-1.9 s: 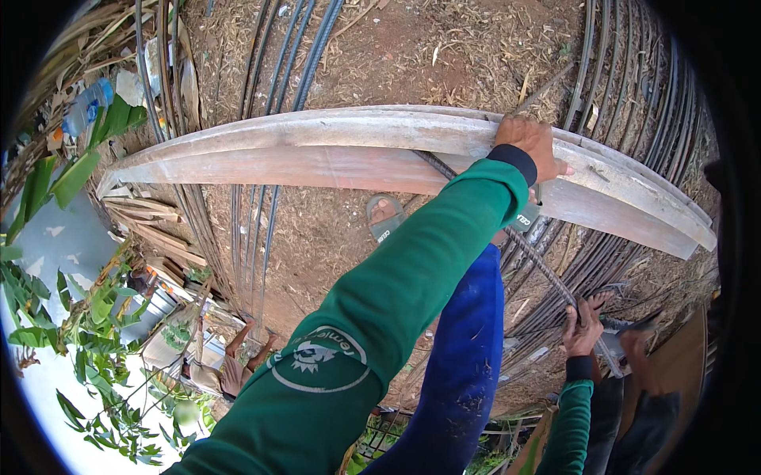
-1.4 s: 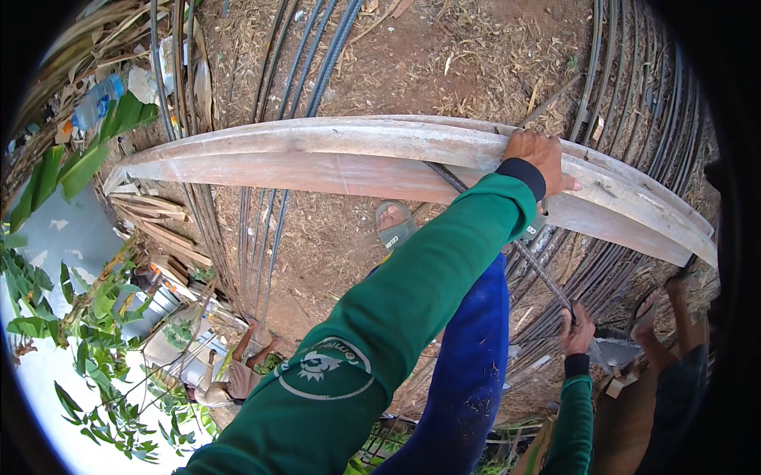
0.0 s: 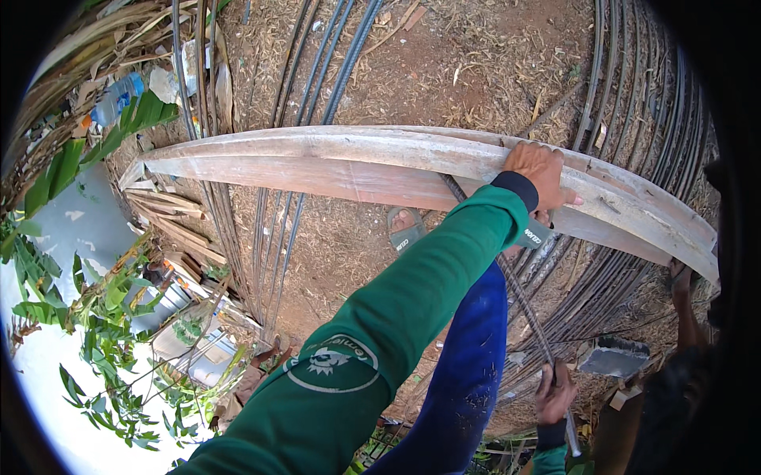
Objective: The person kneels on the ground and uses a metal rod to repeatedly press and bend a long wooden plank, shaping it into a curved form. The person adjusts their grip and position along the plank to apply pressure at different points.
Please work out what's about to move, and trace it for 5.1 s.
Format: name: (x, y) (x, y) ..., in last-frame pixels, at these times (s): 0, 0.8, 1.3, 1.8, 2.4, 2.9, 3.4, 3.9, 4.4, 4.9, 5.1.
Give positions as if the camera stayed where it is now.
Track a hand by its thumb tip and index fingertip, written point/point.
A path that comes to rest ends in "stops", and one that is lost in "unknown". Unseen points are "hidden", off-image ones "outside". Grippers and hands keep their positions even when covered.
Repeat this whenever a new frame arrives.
ribbed metal rod: (523, 303) (485, 303) (501, 304) (485, 302) (505, 293) (527, 274) (524, 280) (452, 314) (446, 311) (442, 340) (449, 326)
long joined wooden planks: (410, 163) (383, 157) stops
left hand: (577, 202)/(550, 170) (474, 226)/(482, 247) (476, 216)/(482, 233) (478, 224)/(482, 246) (479, 212)/(490, 234) (489, 202)/(503, 224) (488, 206)/(499, 224) (439, 233)/(443, 251) (429, 229)/(436, 250) (441, 249)/(442, 268) (434, 225)/(444, 247)
right hand: (550, 365)/(554, 363) (496, 396)/(508, 389) (517, 376)/(528, 368) (496, 392)/(510, 384) (523, 355)/(536, 351) (552, 322)/(561, 316) (543, 327)/(554, 321) (462, 397)/(476, 393) (454, 391)/(469, 386) (440, 415)/(453, 411) (456, 394)/(471, 388)

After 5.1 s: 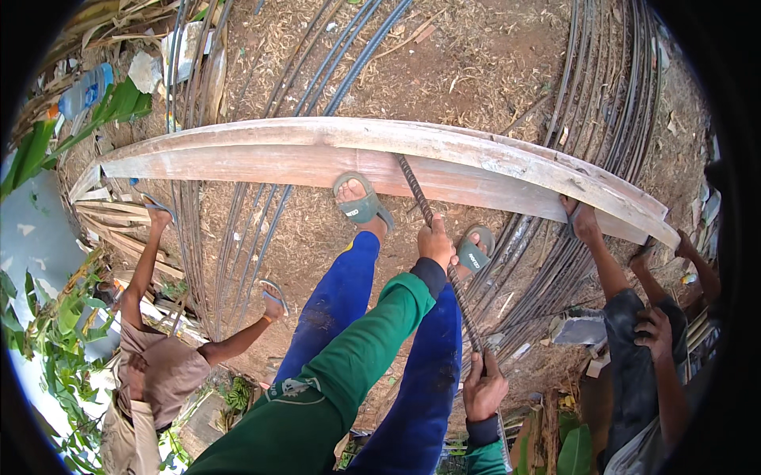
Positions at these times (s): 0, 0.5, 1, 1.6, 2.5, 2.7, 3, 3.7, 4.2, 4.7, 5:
ribbed metal rod: (459, 297) (451, 273) (486, 255) (448, 286) (433, 305) (430, 296) (428, 274) (422, 293) (410, 255) (418, 249) (394, 271)
left hand: (433, 211)/(442, 230) (434, 214)/(435, 230) (454, 196)/(459, 211) (429, 213)/(432, 232) (416, 235)/(421, 250) (409, 212)/(415, 230) (394, 190)/(402, 209) (395, 212)/(402, 229) (369, 185)/(379, 199) (375, 178)/(386, 191) (362, 193)/(371, 208)
right hand: (478, 357)/(487, 351) (466, 322)/(468, 315) (511, 293)/(513, 291) (467, 344)/(472, 339) (454, 367)/(454, 371) (448, 355)/(450, 356) (453, 334)/(460, 329) (442, 355)/(446, 351) (441, 306)/(448, 301) (449, 301)/(455, 301) (418, 334)/(428, 330)

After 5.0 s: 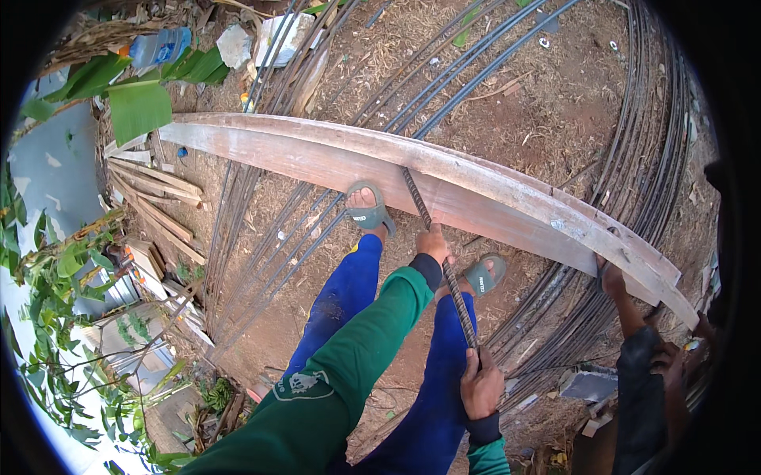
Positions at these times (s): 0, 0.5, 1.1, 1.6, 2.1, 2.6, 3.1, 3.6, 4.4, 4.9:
ribbed metal rod: (455, 292) (462, 277) (444, 291) (459, 270) (448, 283) (403, 279) (442, 263) (408, 277) (411, 291) (410, 250)
left hand: (435, 217)/(439, 233) (424, 199)/(433, 213) (419, 212)/(427, 229) (420, 196)/(431, 211) (418, 208)/(427, 225) (391, 204)/(397, 221) (412, 203)/(419, 220) (397, 205)/(401, 223) (395, 221)/(399, 240) (388, 184)/(393, 195)
right hand: (472, 352)/(479, 350) (483, 327)/(493, 323) (463, 355)/(473, 352) (486, 321)/(496, 313) (472, 345)/(483, 341) (414, 345)/(429, 343) (468, 310)/(476, 304) (419, 343)/(427, 339) (433, 360)/(442, 353) (428, 295)/(434, 291)

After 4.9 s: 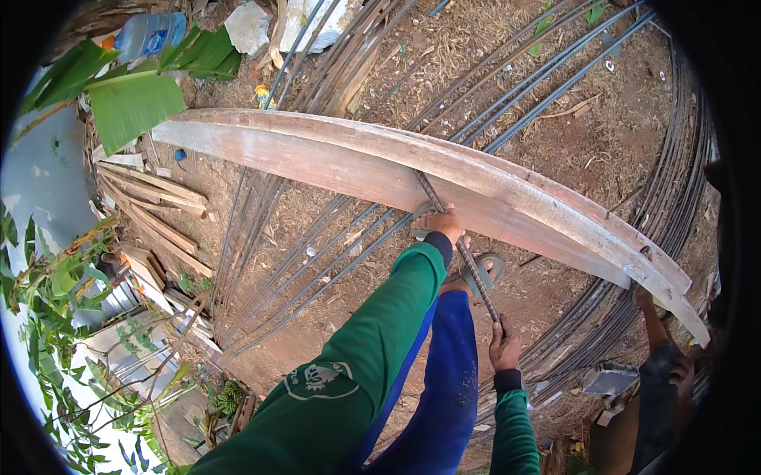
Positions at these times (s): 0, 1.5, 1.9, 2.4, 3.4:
ribbed metal rod: (478, 278) (459, 268) (418, 282) (483, 245) (420, 271)
left hand: (453, 204)/(455, 215) (425, 201)/(433, 218) (401, 199)/(407, 218) (432, 182)/(441, 197) (397, 194)/(401, 213)
right hand: (497, 324)/(499, 318) (488, 319)/(491, 313) (440, 359)/(450, 351) (516, 285)/(520, 278) (442, 329)/(449, 323)

